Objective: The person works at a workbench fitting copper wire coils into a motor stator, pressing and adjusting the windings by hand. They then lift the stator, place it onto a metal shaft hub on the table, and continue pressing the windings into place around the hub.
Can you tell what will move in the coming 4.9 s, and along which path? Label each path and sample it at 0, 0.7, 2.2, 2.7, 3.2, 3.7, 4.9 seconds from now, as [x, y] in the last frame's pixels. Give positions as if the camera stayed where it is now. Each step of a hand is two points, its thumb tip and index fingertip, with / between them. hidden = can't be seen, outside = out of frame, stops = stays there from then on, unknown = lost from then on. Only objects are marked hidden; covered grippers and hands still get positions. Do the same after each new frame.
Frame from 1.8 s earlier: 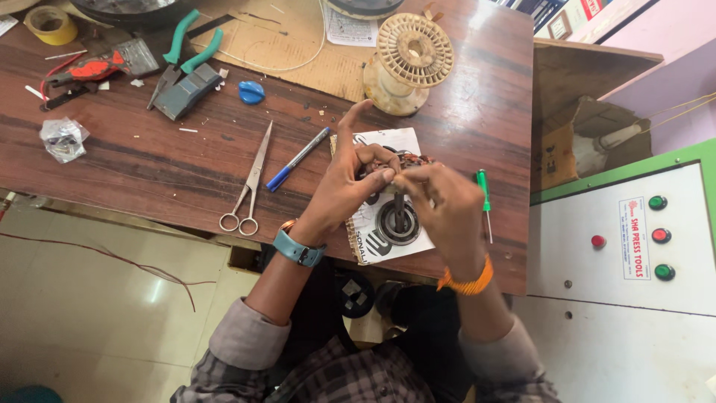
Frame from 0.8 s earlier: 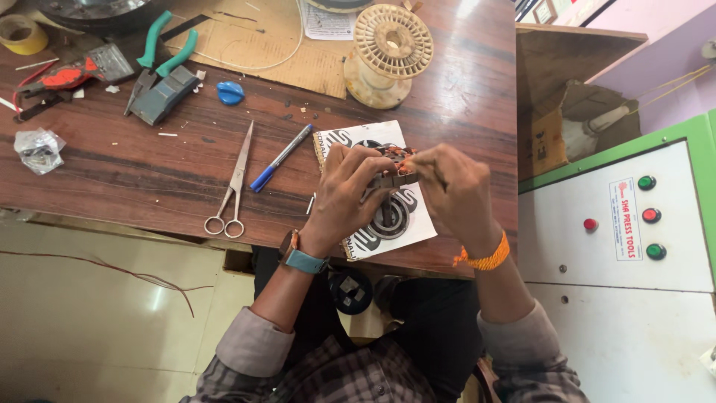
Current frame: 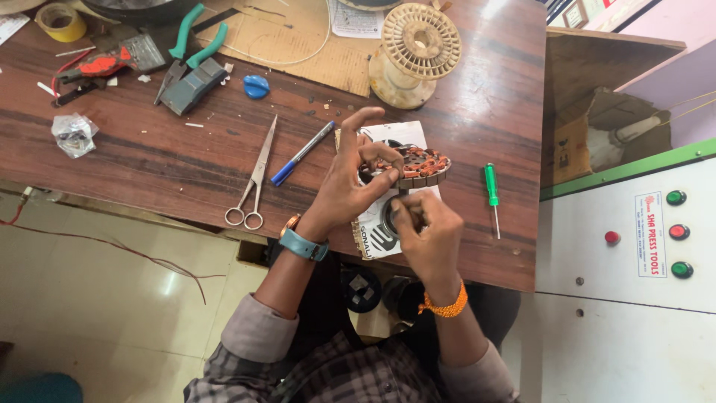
thin copper wire: [396, 197] [439, 174] [437, 208] [423, 163] [402, 169] [409, 199] [399, 158]
left hand: [397, 175]/[378, 111] [408, 188]/[397, 151] [410, 196]/[417, 147] [411, 188]/[407, 164] [394, 169]/[371, 99] [403, 190]/[390, 128] [403, 164]/[363, 93]
right hand: [393, 204]/[400, 207] [446, 171]/[452, 168] [437, 210]/[442, 210] [425, 163]/[433, 158] [403, 175]/[416, 175] [410, 207]/[418, 212] [404, 158]/[418, 160]

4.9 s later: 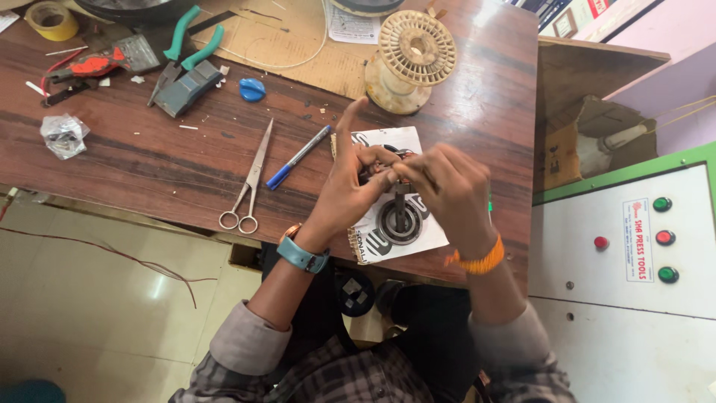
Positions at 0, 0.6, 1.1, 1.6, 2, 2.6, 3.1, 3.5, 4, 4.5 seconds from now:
motor stator with copper windings: [398, 163] [410, 174] [404, 174] [406, 172] [401, 170] [409, 175] [407, 175] [401, 171] [409, 172] [410, 174]
thin copper wire: [395, 166] [413, 219] [429, 171] [403, 147] [398, 161] [401, 221] [433, 184] [407, 149] [396, 198] [401, 218]
left hand: [399, 171]/[360, 100] [414, 209]/[411, 158] [401, 200]/[403, 178] [409, 207]/[403, 172] [395, 174]/[366, 113] [413, 210]/[410, 166] [402, 201]/[407, 174] [402, 193]/[369, 117] [391, 180]/[388, 122] [404, 181]/[406, 170]
right hand: [401, 165]/[415, 167] [412, 221]/[412, 227] [432, 173]/[436, 173] [404, 143]/[411, 141] [401, 160]/[413, 158] [400, 226]/[405, 234] [436, 188]/[442, 187] [408, 148]/[418, 145] [397, 203]/[402, 204] [403, 224]/[405, 229]

